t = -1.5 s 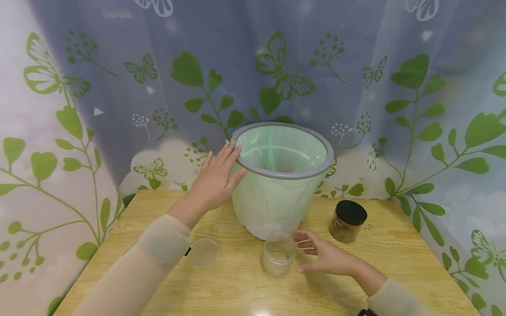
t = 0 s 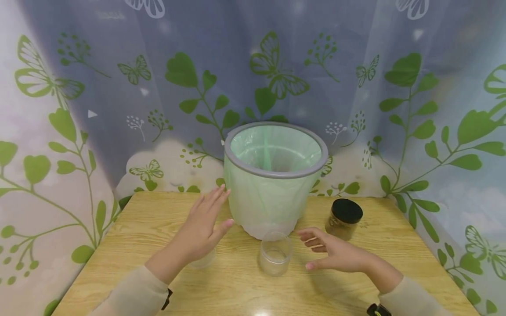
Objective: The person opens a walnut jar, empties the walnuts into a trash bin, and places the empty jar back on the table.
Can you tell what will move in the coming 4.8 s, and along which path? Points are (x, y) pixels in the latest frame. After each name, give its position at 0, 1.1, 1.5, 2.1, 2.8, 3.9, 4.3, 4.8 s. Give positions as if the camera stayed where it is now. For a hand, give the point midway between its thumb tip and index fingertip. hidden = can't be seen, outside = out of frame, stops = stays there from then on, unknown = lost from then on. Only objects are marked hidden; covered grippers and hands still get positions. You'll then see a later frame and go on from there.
left hand: (233, 202) (246, 220) (254, 225) (268, 227) (287, 229) (306, 227) (309, 225) (312, 225)
right hand: (300, 242) (311, 239) (316, 237) (326, 234) (337, 225) (348, 209) stops

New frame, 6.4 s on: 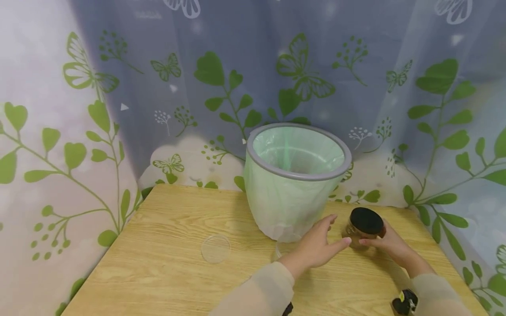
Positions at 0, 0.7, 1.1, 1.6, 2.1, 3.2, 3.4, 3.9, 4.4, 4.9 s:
clear jar of walnuts: (361, 232) (360, 238) (359, 241) (358, 243) (358, 245) (356, 242) stops
black jar lid: (367, 220) (366, 225) (363, 228) (361, 230) (358, 231) (350, 228) (349, 227) (344, 225) (342, 226) (338, 226)
left hand: (339, 222) (343, 220) (347, 222) (348, 226) (346, 226) (341, 227) (339, 226) (333, 226) (332, 226) (328, 225)
right hand: (357, 223) (359, 226) (357, 230) (355, 231) (353, 232) (359, 233) (358, 232) (356, 231) stops

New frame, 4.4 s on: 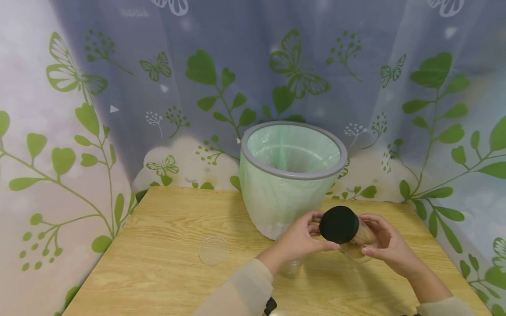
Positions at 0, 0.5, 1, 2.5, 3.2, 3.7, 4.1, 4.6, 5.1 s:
black jar lid: (339, 225) (335, 225) (333, 228) (330, 233) (330, 233) (331, 234) (330, 237) stops
left hand: (329, 225) (325, 223) (325, 225) (333, 231) stops

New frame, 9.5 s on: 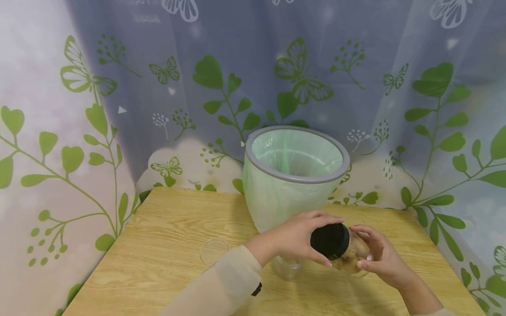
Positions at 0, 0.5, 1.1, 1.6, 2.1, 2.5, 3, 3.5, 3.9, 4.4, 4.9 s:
black jar lid: (330, 241) (330, 238) (330, 237) (330, 235) (331, 235) (330, 237) (328, 240) (328, 238) (328, 235) (327, 232) (322, 229)
left hand: (334, 237) (335, 233) (335, 229) (333, 228) (331, 222) (332, 237) (331, 238) (333, 234) (333, 231) (331, 227) (326, 224)

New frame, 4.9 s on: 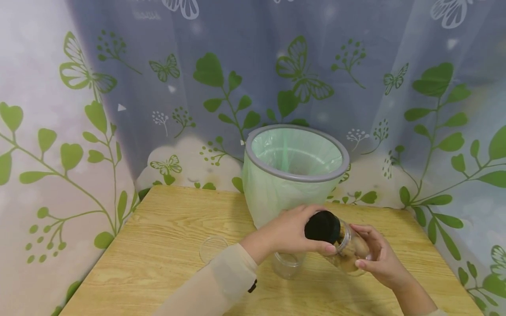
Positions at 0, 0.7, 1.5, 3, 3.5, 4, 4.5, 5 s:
black jar lid: (322, 228) (310, 229) (288, 231) (256, 246) (257, 251) (256, 254) stops
left hand: (326, 222) (315, 224) (293, 226) (262, 242) (262, 247) (259, 250) (259, 246) (258, 250)

